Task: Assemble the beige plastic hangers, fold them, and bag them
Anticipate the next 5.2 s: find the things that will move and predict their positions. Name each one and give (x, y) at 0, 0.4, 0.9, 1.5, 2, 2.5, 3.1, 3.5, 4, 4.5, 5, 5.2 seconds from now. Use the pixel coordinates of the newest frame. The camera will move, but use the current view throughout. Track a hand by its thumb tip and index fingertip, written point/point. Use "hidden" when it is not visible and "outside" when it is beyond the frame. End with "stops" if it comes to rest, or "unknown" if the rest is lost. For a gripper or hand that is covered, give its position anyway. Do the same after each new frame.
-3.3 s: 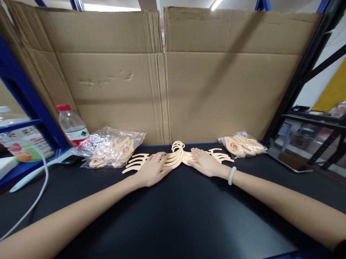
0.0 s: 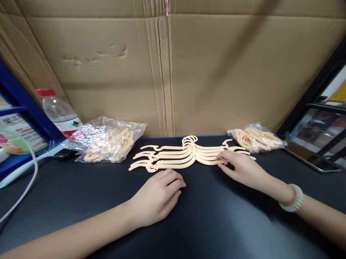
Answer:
beige plastic folding hanger: (194, 158) (194, 158) (194, 160) (194, 158) (200, 145) (197, 145) (190, 154) (177, 142) (188, 149) (190, 158) (197, 205) (196, 204)
left hand: (178, 191)/(187, 190) (179, 191)/(187, 190) (179, 191)/(187, 190) (180, 192)/(189, 191) (178, 196)/(191, 193) (160, 164)/(152, 159) (173, 175)/(179, 170) (165, 165)/(168, 160) (169, 168)/(171, 164) (164, 159)/(153, 150) (187, 180)/(183, 174) (187, 180)/(182, 175)
right hand: (221, 163)/(218, 163) (221, 165)/(218, 164) (218, 166)/(215, 166) (216, 166)/(215, 169) (223, 154)/(221, 154) (223, 157)/(221, 157) (219, 164)/(218, 162) (223, 151)/(225, 145) (217, 161)/(211, 149) (221, 154)/(222, 147) (210, 178)/(200, 156) (208, 190)/(196, 168)

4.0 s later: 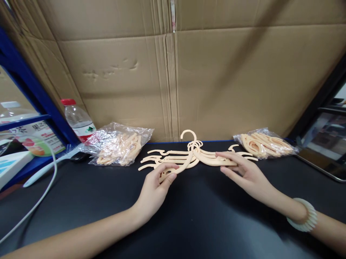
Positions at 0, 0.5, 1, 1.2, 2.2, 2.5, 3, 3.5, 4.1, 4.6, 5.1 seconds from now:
beige plastic folding hanger: (194, 154) (197, 162) (204, 208) (203, 206) (196, 208) (195, 208) (193, 201) (193, 199) (191, 195) stops
left hand: (176, 172)/(178, 168) (171, 163)/(160, 154) (193, 184)/(189, 178) (193, 184)/(188, 179) (195, 185)/(190, 174) (185, 190)/(191, 182) (192, 216)/(200, 192) (190, 214)/(197, 192) (188, 207)/(196, 189) (179, 192)/(181, 195) (176, 194)/(179, 197)
right hand: (223, 166)/(217, 154) (227, 159)/(228, 153) (216, 183)/(206, 161) (214, 194)/(202, 173) (209, 198)/(197, 193) (212, 200)/(199, 198) (216, 205)/(197, 201) (216, 206)/(196, 199) (214, 206)/(195, 193) (223, 179)/(213, 171) (226, 167)/(223, 165)

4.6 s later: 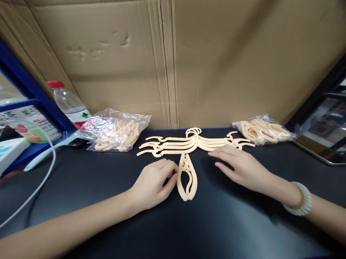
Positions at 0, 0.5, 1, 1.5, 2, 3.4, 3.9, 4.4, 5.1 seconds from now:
beige plastic folding hanger: (197, 145) (197, 145) (196, 143) (205, 124) (194, 135) (197, 151) (192, 143) (192, 141) (206, 166)
left hand: (175, 174)/(178, 177) (173, 175)/(175, 178) (172, 173)/(174, 175) (166, 158)/(166, 156) (169, 160)/(161, 136) (166, 155)/(168, 154) (160, 150)/(161, 150) (159, 149)/(160, 148) (180, 158)/(175, 165)
right hand: (219, 162)/(209, 156) (222, 152)/(219, 150) (221, 149)/(221, 152) (228, 139)/(227, 139) (225, 146)/(222, 145) (238, 144)/(222, 140) (232, 146)/(221, 143) (225, 147)/(227, 149) (224, 146)/(212, 151)

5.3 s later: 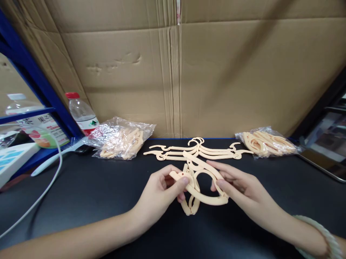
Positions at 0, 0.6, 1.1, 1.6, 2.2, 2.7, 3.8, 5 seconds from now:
beige plastic folding hanger: (204, 183) (207, 184) (205, 197) (215, 207) (211, 189) (211, 185) stops
left hand: (193, 177)/(185, 184) (196, 184)/(192, 192) (194, 179)/(190, 187) (193, 178)/(194, 179) (201, 252)/(208, 199) (199, 247)/(207, 193) (168, 162)/(171, 153) (167, 166)/(171, 160)
right hand: (217, 179)/(206, 161) (217, 182)/(207, 166) (213, 194)/(200, 183) (214, 196)/(199, 186) (213, 188)/(203, 177) (211, 205)/(201, 190) (234, 152)/(228, 151) (229, 160)/(222, 157)

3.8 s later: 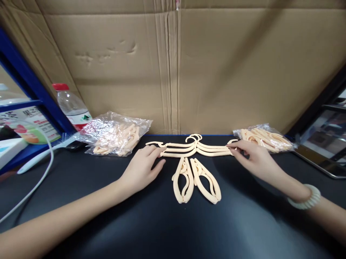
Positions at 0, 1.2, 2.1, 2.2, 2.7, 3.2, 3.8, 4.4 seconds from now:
beige plastic folding hanger: (196, 149) (196, 149) (197, 150) (198, 145) (198, 141) (199, 136) (195, 140) (193, 142)
left hand: (164, 159)/(167, 150) (163, 164)/(168, 157) (165, 166)/(172, 158) (164, 165)/(170, 157) (159, 157)/(158, 158) (162, 157)/(160, 141) (167, 171)/(173, 151) (163, 160)/(170, 152)
right hand: (232, 149)/(226, 148) (226, 157)/(220, 154) (223, 155)/(223, 157) (224, 154)/(224, 156) (231, 147)/(229, 148) (235, 146)/(233, 147) (233, 148)/(230, 148) (229, 153)/(219, 148)

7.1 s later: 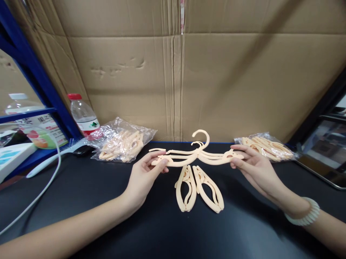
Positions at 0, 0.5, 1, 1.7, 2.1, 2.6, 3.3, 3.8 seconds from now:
beige plastic folding hanger: (186, 189) (186, 189) (186, 189) (186, 189) (186, 189) (186, 189) (191, 179) (191, 179)
beige plastic folding hanger: (208, 189) (208, 189) (208, 189) (208, 189) (208, 189) (207, 190) (212, 180) (211, 179)
beige plastic folding hanger: (197, 155) (205, 196) (204, 193) (199, 207) (162, 186) (166, 182) (172, 176) (172, 179)
left hand: (169, 159)/(166, 153) (186, 177)/(179, 183) (192, 183)/(184, 184) (191, 178)/(188, 188) (173, 165)/(162, 174) (184, 207)/(185, 174) (190, 203)/(192, 172) (166, 172)/(173, 166)
right hand: (231, 158)/(231, 147) (224, 179)/(219, 171) (221, 195)/(201, 185) (220, 220)/(203, 193) (225, 179)/(212, 166) (215, 204)/(199, 184) (213, 191)/(203, 169) (227, 162)/(222, 159)

